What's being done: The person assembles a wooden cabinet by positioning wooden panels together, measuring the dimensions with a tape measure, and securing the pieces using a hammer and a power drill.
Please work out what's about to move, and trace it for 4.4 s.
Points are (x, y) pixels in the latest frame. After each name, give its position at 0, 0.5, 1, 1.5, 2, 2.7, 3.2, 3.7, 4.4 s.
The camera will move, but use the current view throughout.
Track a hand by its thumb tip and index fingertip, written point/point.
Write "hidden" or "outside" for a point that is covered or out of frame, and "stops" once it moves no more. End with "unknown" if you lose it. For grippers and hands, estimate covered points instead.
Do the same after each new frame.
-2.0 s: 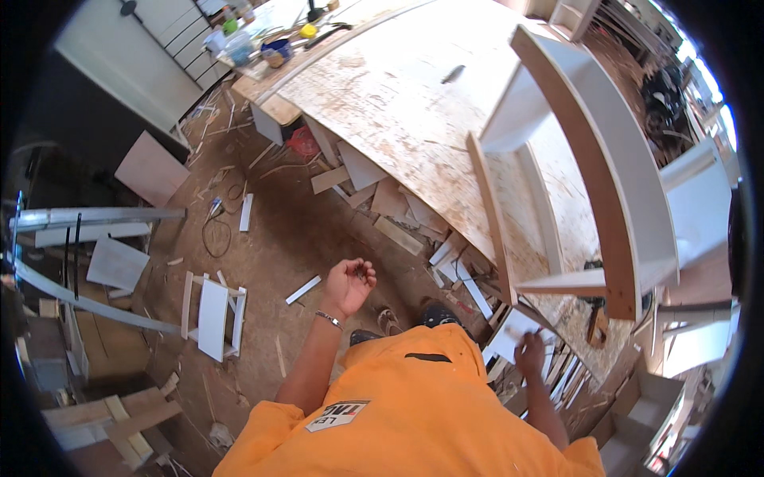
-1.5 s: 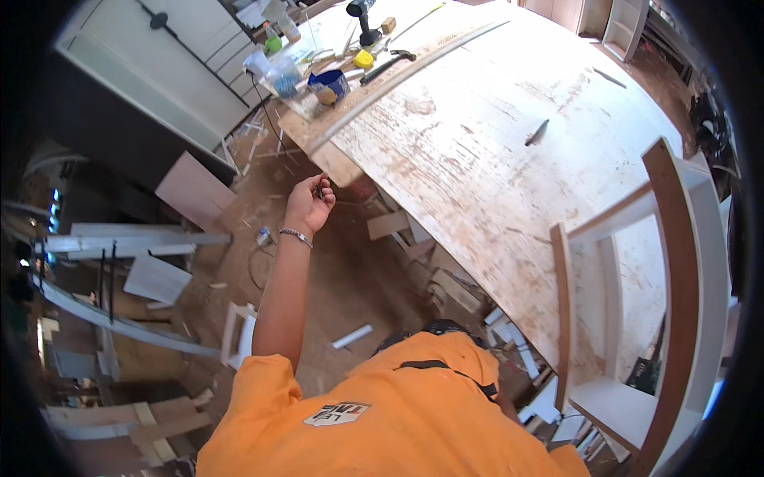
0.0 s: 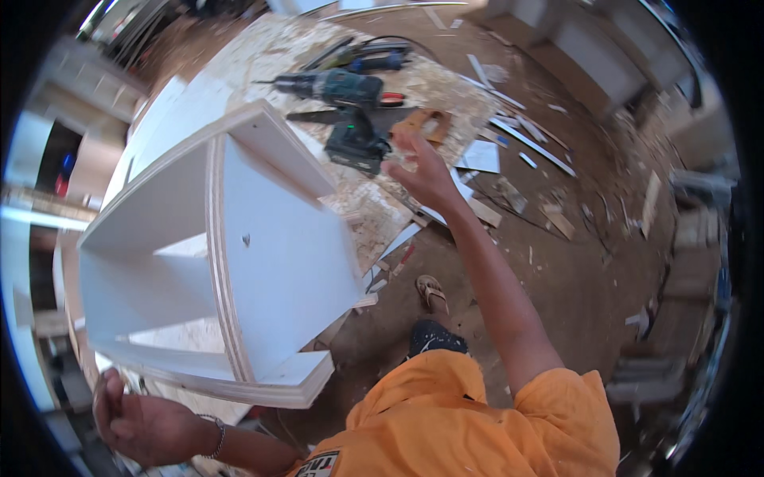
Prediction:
teal cordless drill: (346, 110) (409, 136) (487, 248) (440, 257) (438, 264) (445, 263) (471, 257) (414, 341) (218, 421)
left hand: (113, 421)/(94, 376) (219, 311)/(204, 276) (245, 291)/(196, 219) (267, 276)/(218, 183) (259, 275)/(265, 241) (263, 259)/(261, 217) (268, 241)/(261, 224) (150, 446)/(147, 440) (185, 449)/(181, 446)
right hand: (398, 158)/(406, 136) (403, 150)/(401, 145) (508, 262)/(469, 260) (451, 275)/(421, 279) (459, 284)/(427, 283) (446, 287)/(432, 286) (486, 267)/(453, 262) (436, 342)/(428, 322) (240, 418)/(249, 416)

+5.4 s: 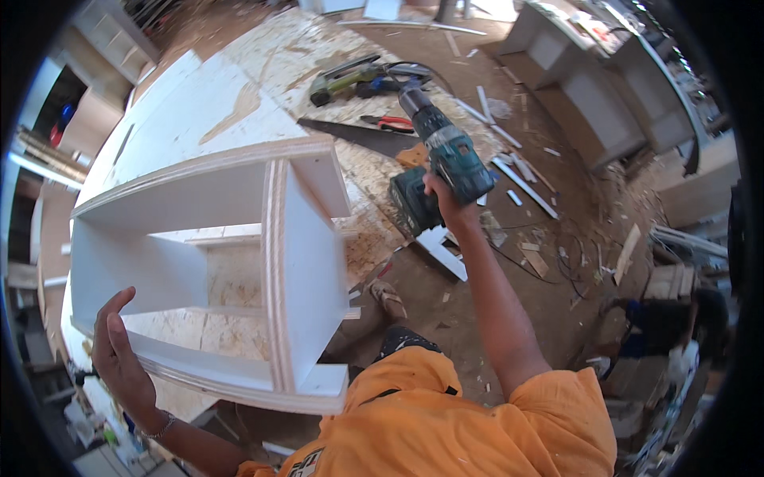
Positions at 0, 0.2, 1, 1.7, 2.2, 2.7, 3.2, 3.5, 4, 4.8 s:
white and plywood cabinet frame: (215, 268) (221, 302) (235, 361) (257, 384) (157, 377) (143, 336) (146, 338) (150, 337) (153, 320) (149, 321)
teal cordless drill: (442, 165) (411, 157) (406, 177) stops
left hand: (110, 317)/(112, 291) (107, 332)/(86, 324) (208, 458)/(196, 439) (270, 456)/(271, 444) (215, 431)/(209, 423) (173, 398)/(186, 396) (177, 397)/(188, 398) (180, 395)/(193, 401) (185, 392)/(189, 388) (169, 384)/(177, 387)
right hand: (427, 179)/(428, 172) (396, 173)/(401, 165) (230, 392)/(208, 310) (221, 456)/(233, 422) (149, 454)/(145, 424) (116, 393)/(120, 372) (114, 379)/(120, 358) (116, 380)/(121, 362) (117, 360)/(124, 351) (107, 349)/(118, 341)

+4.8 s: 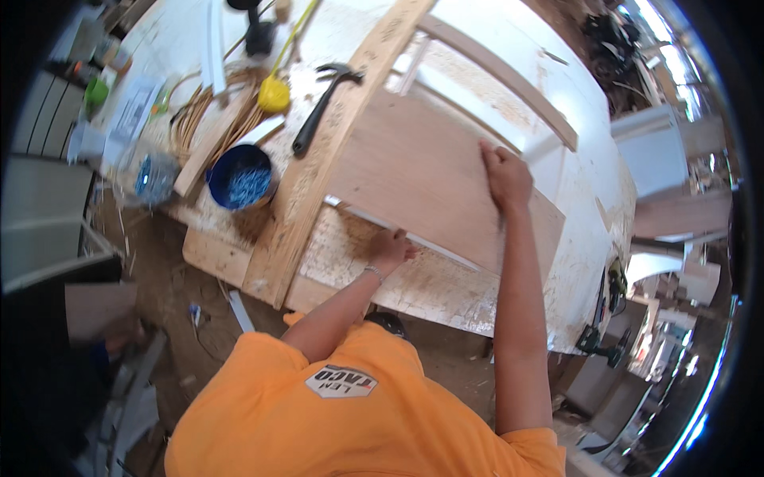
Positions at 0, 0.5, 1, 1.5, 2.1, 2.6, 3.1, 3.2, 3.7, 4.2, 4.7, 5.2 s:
white and plywood cabinet frame: (454, 161) (510, 191) (478, 157) (456, 151) (461, 142) (478, 144) (485, 161) (491, 166) (475, 156) (484, 143) (491, 129) (492, 120)
left hand: (404, 229)/(410, 245) (508, 189)/(503, 161) (483, 135)/(451, 133) (473, 113)/(453, 109) (478, 114)/(442, 111) (493, 117)/(458, 111) (496, 137)/(471, 122) (503, 139)/(472, 126) (492, 126)/(460, 117) (500, 110)/(467, 104) (505, 93)/(473, 85) (507, 82)/(478, 73)
right hand: (484, 143)/(493, 163) (494, 259)/(490, 260) (471, 346)/(467, 349) (514, 346)/(511, 344) (529, 328)/(528, 324) (521, 328)/(520, 323) (431, 291)/(429, 283) (414, 254)/(419, 234) (402, 212)/(403, 196) (417, 193)/(421, 175) (424, 175)/(432, 161) (427, 162)/(434, 146)

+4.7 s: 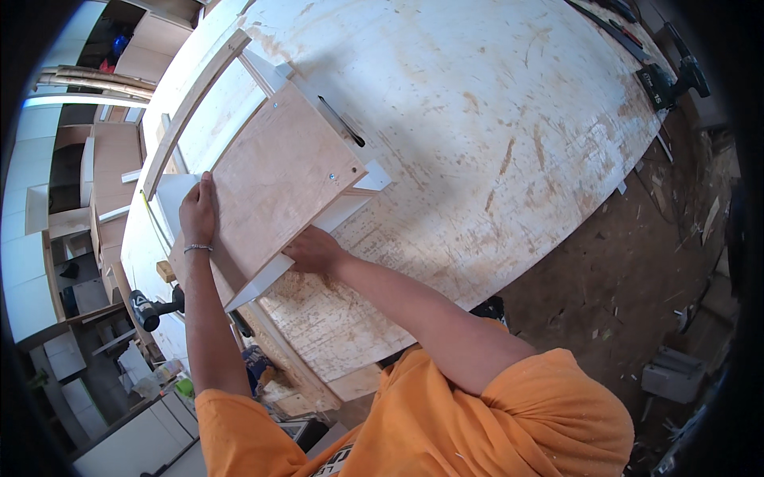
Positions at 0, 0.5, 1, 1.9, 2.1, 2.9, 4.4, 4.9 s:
white and plywood cabinet frame: (263, 167) (256, 158) (250, 148) (245, 148) (244, 149) (238, 141) (229, 131) (220, 123)
left hand: (207, 174)/(211, 191) (201, 161)/(205, 176) (200, 157)/(202, 171) (200, 150)/(200, 166) (200, 149)/(199, 165) (199, 142)/(198, 160) (192, 133)/(194, 149) (190, 119)/(191, 135)
right hand: (289, 262)/(281, 246) (282, 249)/(272, 234) (275, 247)/(267, 230) (279, 246)/(267, 226) (278, 246)/(267, 225) (273, 235)/(261, 216) (267, 227)/(254, 206) (259, 213)/(246, 191)

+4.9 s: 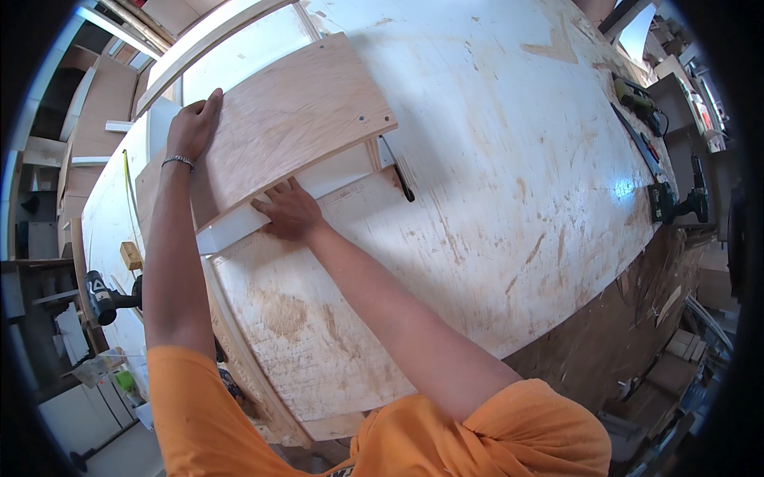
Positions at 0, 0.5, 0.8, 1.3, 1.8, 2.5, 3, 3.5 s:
white and plywood cabinet frame: (263, 113) (252, 94) (240, 81) (227, 72) (229, 89) (229, 89) (215, 92) (197, 59)
left hand: (221, 91)/(211, 110) (224, 58)/(212, 76) (217, 53)/(209, 74) (204, 145)/(190, 136) (275, 439)/(270, 435) (213, 417)/(212, 408) (211, 149)/(192, 116) (156, 65)/(151, 55)
right hand: (264, 230)/(255, 200) (251, 184)/(245, 160) (293, 314)/(291, 297) (546, 316)/(542, 329) (615, 240)/(603, 231) (596, 257)/(581, 250) (538, 358)/(532, 358) (528, 393)/(525, 393)

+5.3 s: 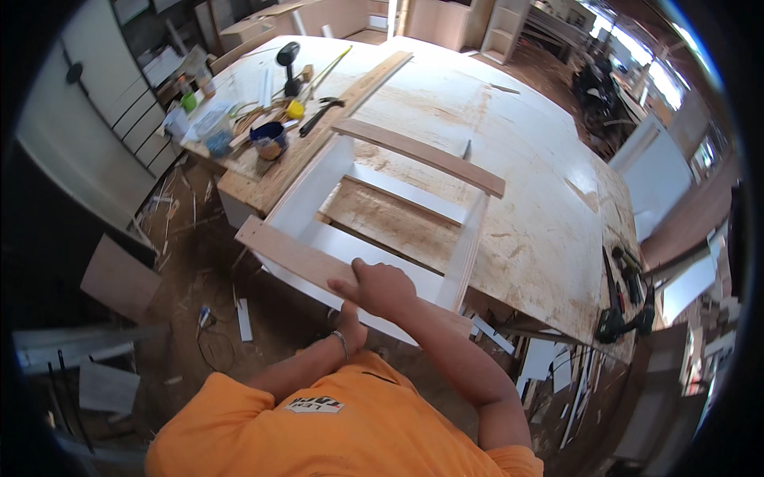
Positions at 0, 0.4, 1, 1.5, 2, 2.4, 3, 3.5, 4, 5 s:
white and plywood cabinet frame: (376, 227) (364, 234) (351, 225) (360, 226) (394, 249) (369, 224) (361, 203) (363, 172) (405, 174) (372, 190)
left hand: (363, 293)/(368, 286) (263, 280)/(271, 286) (263, 264)/(264, 247) (277, 251)/(285, 233) (303, 173)/(311, 169) (350, 145)/(352, 133) (276, 205)/(297, 218) (321, 222)/(327, 229) (297, 157)/(307, 168) (410, 147)/(411, 131)
right hand: (331, 285)/(361, 279) (351, 293)/(382, 284) (376, 299)/(399, 305) (388, 299)/(404, 311) (393, 295)/(405, 315) (388, 291)/(399, 308) (389, 273)/(394, 298) (345, 188)/(346, 198) (520, 233)/(502, 239) (342, 274)/(342, 271)

